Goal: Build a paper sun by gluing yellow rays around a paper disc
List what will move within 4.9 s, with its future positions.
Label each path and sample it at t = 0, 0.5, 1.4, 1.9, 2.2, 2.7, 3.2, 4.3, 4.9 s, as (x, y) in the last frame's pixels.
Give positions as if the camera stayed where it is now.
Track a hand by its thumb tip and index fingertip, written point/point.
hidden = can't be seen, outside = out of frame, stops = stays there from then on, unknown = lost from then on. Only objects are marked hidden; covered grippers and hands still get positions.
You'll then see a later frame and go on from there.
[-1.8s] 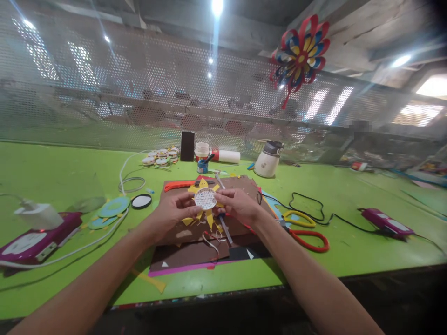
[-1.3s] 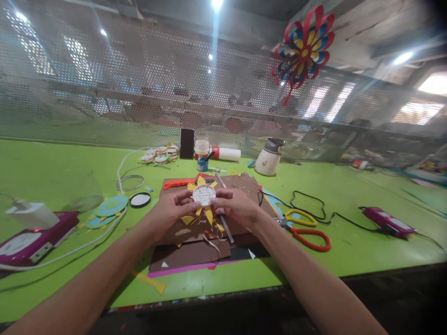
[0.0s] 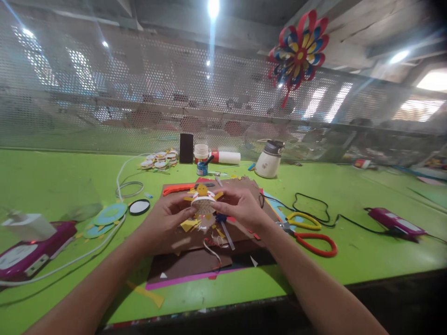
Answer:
left hand: (200, 210)/(206, 201) (200, 210)/(205, 198) (198, 207)/(201, 196) (199, 207)/(201, 195) (195, 204)/(197, 201) (195, 204)/(197, 201) (197, 203)/(202, 201) (200, 210)/(204, 206) (197, 206)/(202, 202)
right hand: (212, 207)/(208, 201) (213, 206)/(209, 199) (213, 209)/(208, 198) (212, 207)/(208, 200) (216, 192)/(210, 200) (206, 207)/(205, 211) (207, 206)/(206, 211) (205, 204)/(205, 219) (208, 196)/(207, 217)

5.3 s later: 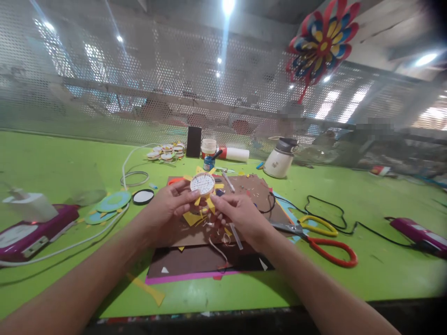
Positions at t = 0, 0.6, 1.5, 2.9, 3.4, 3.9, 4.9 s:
paper sun with white disc and yellow rays: (203, 185) (203, 189) (203, 188) (189, 184) (189, 184) (188, 183) hidden
left hand: (203, 192)/(205, 184) (201, 195)/(206, 192) (202, 195)/(205, 188) (192, 192)/(187, 183) stops
right hand: (209, 197)/(213, 215) (207, 207)/(211, 217) (207, 208)/(211, 220) (213, 197)/(218, 212) (211, 203)/(217, 218) stops

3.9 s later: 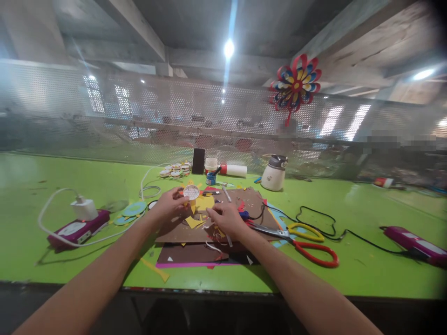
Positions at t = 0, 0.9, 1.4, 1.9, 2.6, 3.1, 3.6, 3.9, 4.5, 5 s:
paper sun with white disc and yellow rays: (191, 193) hidden hidden hidden (173, 181) (179, 177) (207, 200) (207, 202) stops
right hand: (209, 210)/(212, 221) (207, 210)/(212, 223) (207, 214)/(213, 226) (207, 218)/(211, 229) (206, 218)/(210, 229) (208, 211)/(213, 223) (218, 192)/(220, 200) (219, 196)/(221, 202) (221, 197)/(222, 203) (222, 189)/(222, 202)

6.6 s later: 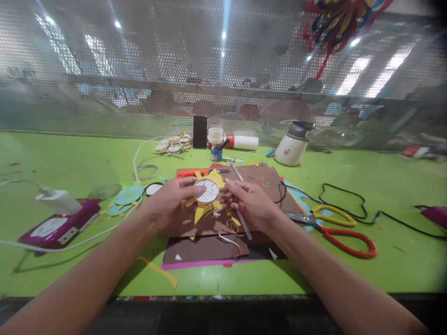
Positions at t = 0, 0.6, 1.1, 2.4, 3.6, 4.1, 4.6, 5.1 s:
paper sun with white disc and yellow rays: (206, 191) (215, 206) (215, 206) (205, 185) (206, 192) (205, 190) (205, 191) (213, 198)
left hand: (209, 190)/(212, 184) (219, 205)/(222, 191) (217, 202)/(222, 190) (205, 183)/(207, 181) (207, 192)/(208, 189) stops
right hand: (223, 180)/(221, 191) (223, 186)/(228, 193) (223, 187)/(226, 194) (210, 204)/(216, 213) (209, 207)/(214, 217) (208, 207)/(213, 221) (224, 184)/(228, 199) (220, 193)/(228, 203)

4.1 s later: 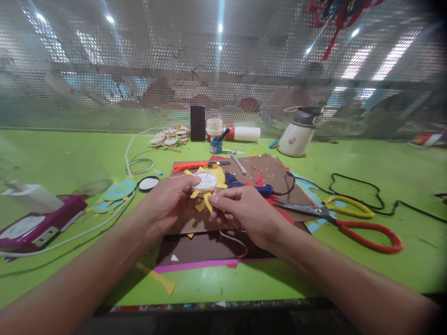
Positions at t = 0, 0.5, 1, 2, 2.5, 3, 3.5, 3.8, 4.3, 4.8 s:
paper sun with white disc and yellow rays: (205, 181) (205, 182) (214, 190) (215, 180) (214, 182) (214, 190) (209, 197) (209, 198) (210, 197) (212, 194)
right hand: (208, 200)/(214, 216) (227, 173)/(232, 191) (222, 184)/(231, 195) (229, 175)/(228, 174) (239, 180)/(229, 177) (238, 187)/(228, 189) (236, 191)/(225, 194) (234, 192)/(223, 196) (233, 194)/(226, 202) (236, 193)/(228, 202)

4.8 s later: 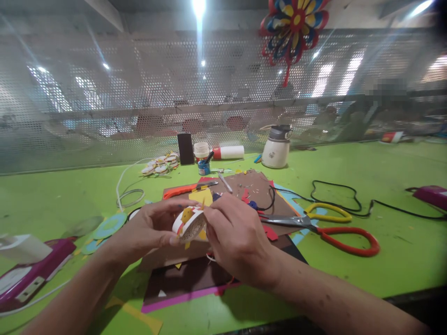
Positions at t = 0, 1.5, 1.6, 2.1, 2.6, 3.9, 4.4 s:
paper sun with white disc and yellow rays: (189, 223) (196, 209) (195, 210) (196, 211) (199, 218) (204, 233) (190, 207)
left hand: (180, 243)/(196, 203) (187, 207)/(197, 207) (188, 206)/(197, 206) (190, 208)/(200, 207) (193, 219)/(203, 218) (201, 231)/(202, 233) (187, 209)/(192, 207)
right hand: (210, 219)/(206, 228) (202, 201)/(195, 213) (202, 199)/(194, 214) (201, 204)/(195, 215) (206, 192)/(208, 205) (207, 204)/(213, 210) (216, 191)/(217, 196)

